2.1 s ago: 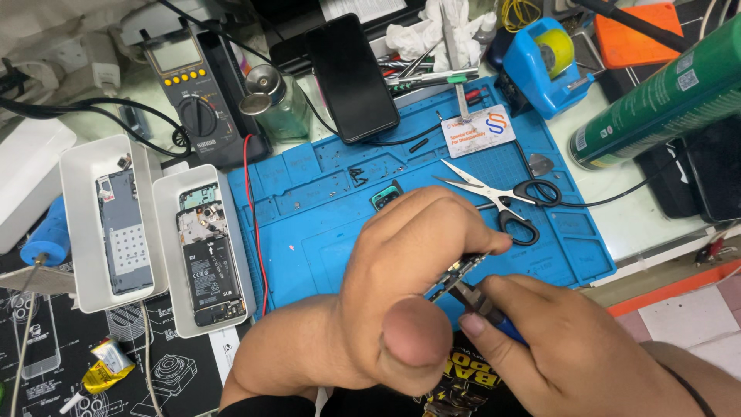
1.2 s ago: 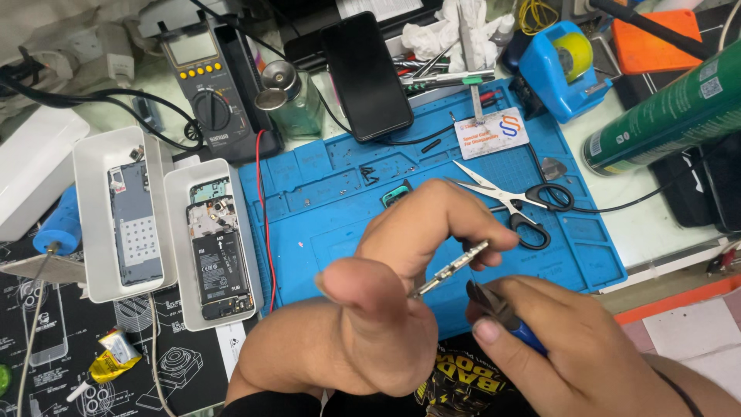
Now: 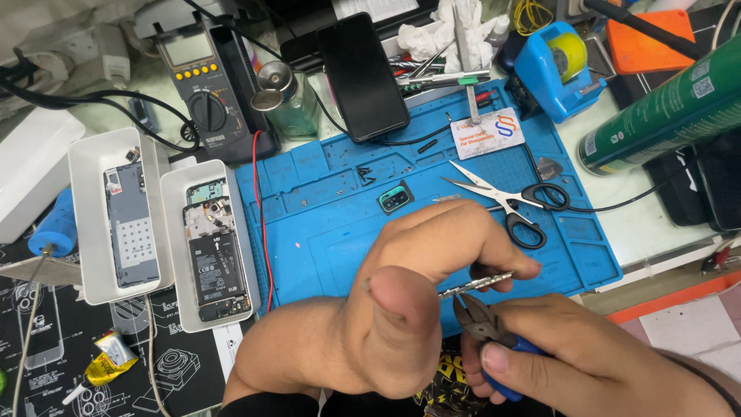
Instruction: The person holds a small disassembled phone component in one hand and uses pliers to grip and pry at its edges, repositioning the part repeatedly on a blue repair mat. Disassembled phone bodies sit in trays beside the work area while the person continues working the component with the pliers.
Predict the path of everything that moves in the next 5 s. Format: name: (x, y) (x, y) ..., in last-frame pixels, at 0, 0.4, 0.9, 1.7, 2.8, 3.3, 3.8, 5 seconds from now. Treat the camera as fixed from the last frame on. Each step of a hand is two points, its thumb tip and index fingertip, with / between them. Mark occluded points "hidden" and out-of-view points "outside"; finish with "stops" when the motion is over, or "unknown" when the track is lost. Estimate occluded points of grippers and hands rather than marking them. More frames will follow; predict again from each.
phone circuit board with metal shields: (472, 285) (474, 282) (472, 278) (471, 278) (533, 185) hidden hidden (501, 233)
blue-handled cutting pliers: (496, 337) (497, 333) (493, 331) (495, 331) (592, 253) hidden hidden (549, 282)
left hand: (383, 299)/(519, 268) (403, 312)/(520, 260) (391, 315)/(515, 253) (384, 324)/(507, 261) (430, 195)/(544, 164) unknown
right hand: (491, 362)/(495, 382) (497, 359)/(500, 372) (507, 360)/(493, 359) (500, 355)/(486, 328) (565, 255)/(575, 218) (612, 165)/(606, 146) outside (528, 278)/(568, 243)

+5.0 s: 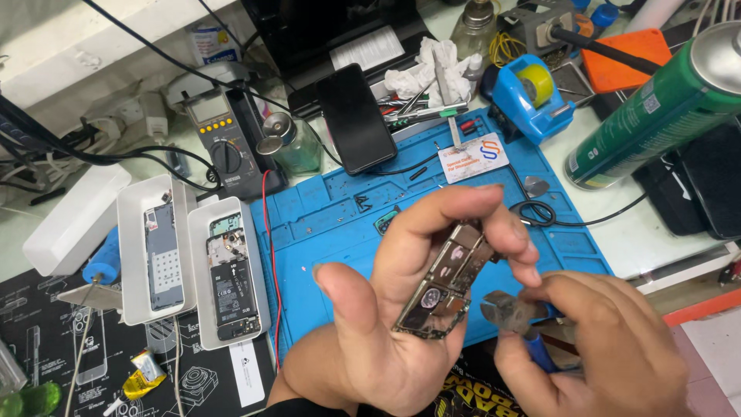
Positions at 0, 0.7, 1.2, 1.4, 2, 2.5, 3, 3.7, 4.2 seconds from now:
phone circuit board with metal shields: (446, 280) (437, 270) (429, 272) (426, 270) (436, 273) (434, 275) (437, 275) (460, 274) (451, 268)
blue-handled cutting pliers: (528, 327) (528, 315) (514, 309) (511, 303) (515, 304) (516, 305) (515, 305) (537, 310) (525, 305)
left hand: (313, 285)/(464, 234) (286, 290)/(468, 218) (269, 309)/(480, 215) (265, 304)/(475, 210) (278, 321)/(485, 216) (297, 333)/(492, 213) (312, 305)/(483, 208) (356, 214)/(519, 234) (334, 224)/(509, 213)
right hand: (508, 322)/(543, 282) (525, 312)/(544, 269) (517, 312)/(532, 260) (517, 310)/(526, 259) (519, 315)/(524, 259) (519, 311)/(527, 257) (516, 311)/(531, 271) (532, 323)/(538, 284) (523, 315)/(538, 270)

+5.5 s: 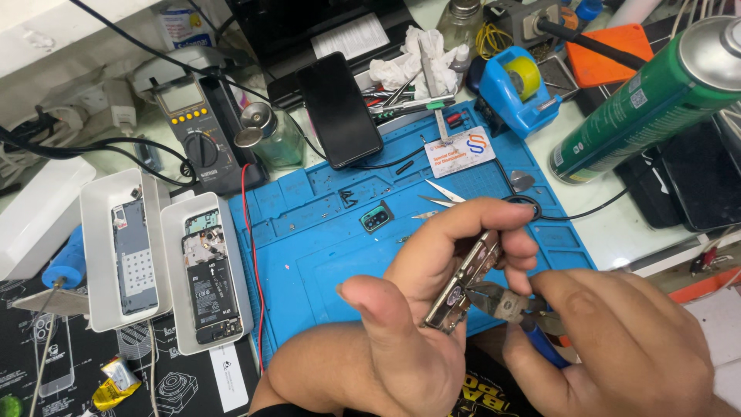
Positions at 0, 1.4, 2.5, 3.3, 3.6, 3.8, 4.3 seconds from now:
phone circuit board with metal shields: (464, 280) (478, 285) (481, 276) (490, 279) (495, 284) (491, 282) (483, 282)
blue-handled cutting pliers: (526, 314) (533, 315) (537, 305) (539, 312) (562, 311) (563, 319) (539, 317)
left hand: (331, 296)/(511, 229) (375, 303)/(518, 224) (384, 224)/(534, 215) (392, 221)/(543, 222) (404, 217)/(561, 239) (386, 223)/(545, 230) (386, 259)/(532, 230)
right hand: (520, 315)/(543, 277) (526, 318)/(545, 290) (528, 308)/(548, 275) (530, 317)/(552, 296) (546, 318)/(566, 282) (550, 327)/(570, 293) (536, 326)/(557, 295)

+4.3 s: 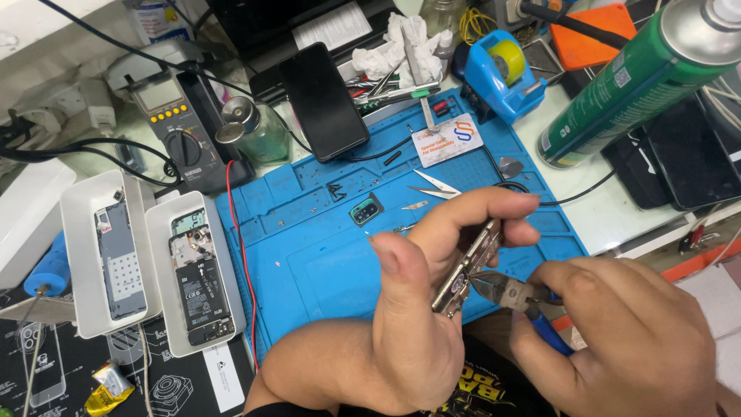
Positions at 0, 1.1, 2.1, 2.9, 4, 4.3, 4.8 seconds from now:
phone circuit board with metal shields: (468, 268) (483, 276) (456, 269) (463, 266) (467, 284) (464, 277) (466, 274)
blue-handled cutting pliers: (529, 301) (536, 312) (540, 299) (531, 301) (563, 326) (566, 322) (557, 314)
left hand: (365, 248)/(517, 212) (416, 317)/(526, 215) (335, 252)/(497, 207) (353, 250)/(503, 210) (322, 254)/(510, 222) (313, 246)/(509, 210) (327, 235)/(510, 215)
right hand: (526, 310)/(546, 278) (524, 325)/(554, 289) (533, 323)/(544, 285) (506, 326)/(538, 275) (545, 341)/(551, 275) (546, 336)/(552, 278) (544, 331)/(552, 276)

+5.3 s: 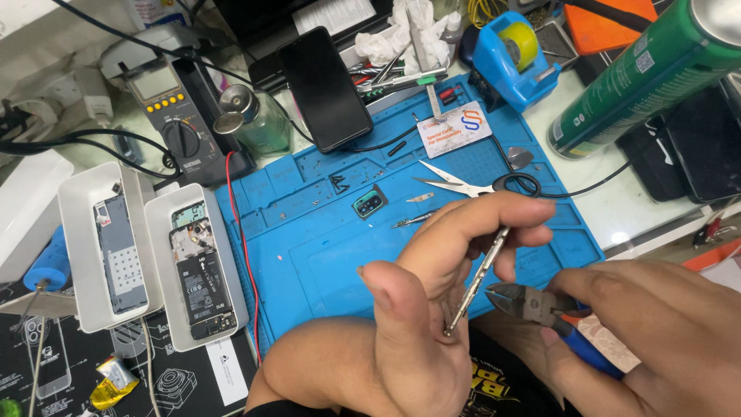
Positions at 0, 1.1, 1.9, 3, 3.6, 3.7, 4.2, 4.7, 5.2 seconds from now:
phone circuit board with metal shields: (476, 280) (494, 293) (506, 304) (478, 273) (505, 278) (510, 294) (489, 285) (477, 268) (490, 274)
blue-handled cutting pliers: (553, 313) (552, 313) (556, 319) (571, 299) (565, 402) (532, 393) (564, 369) (534, 305) (538, 303)
left hand: (345, 275)/(533, 222) (392, 317)/(541, 228) (434, 344)/(555, 223) (364, 242)/(520, 203) (401, 195)/(586, 246) (373, 198)/(591, 260) (330, 223)/(562, 235) (337, 237)/(533, 206) (365, 255)/(544, 213)
right hand: (552, 330)/(560, 280) (555, 332)/(565, 283) (559, 343)/(569, 290) (554, 320)/(559, 277) (550, 414)/(518, 390) outside/(511, 389) (518, 378)/(525, 313) (526, 299)/(560, 269) (530, 306)/(563, 268)

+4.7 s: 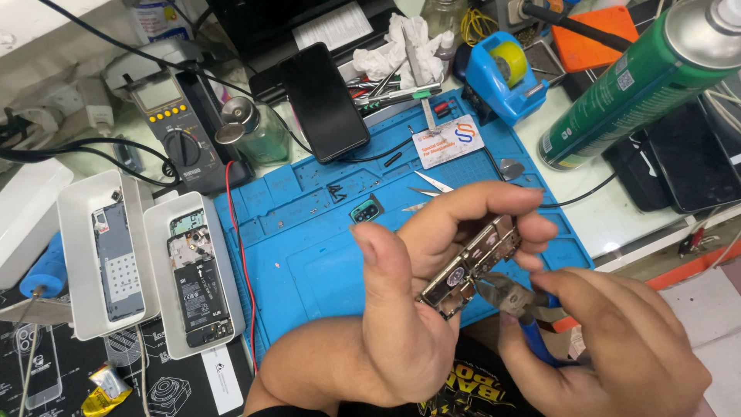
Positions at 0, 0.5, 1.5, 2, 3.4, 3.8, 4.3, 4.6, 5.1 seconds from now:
phone circuit board with metal shields: (469, 268) (481, 273) (498, 275) (490, 273) (509, 283) (505, 292) (503, 289) (505, 293) (511, 299)
blue-handled cutting pliers: (524, 307) (528, 305) (541, 314) (541, 314) (542, 317) (534, 322) (543, 319) (538, 319) (541, 325)
left hand: (340, 238)/(521, 212) (367, 253)/(531, 218) (438, 210)/(548, 240) (410, 194)/(551, 220) (429, 253)/(544, 231) (425, 262)/(550, 238) (409, 235)/(545, 231) (425, 278)/(551, 243) (433, 299)/(551, 251)
right hand: (517, 302)/(548, 271) (521, 309)/(551, 271) (527, 325)/(549, 283) (529, 314)/(556, 277) (528, 316)/(553, 281) (516, 324)/(549, 286) (529, 316)/(559, 286) (525, 321)/(556, 283) (527, 323)/(554, 286)

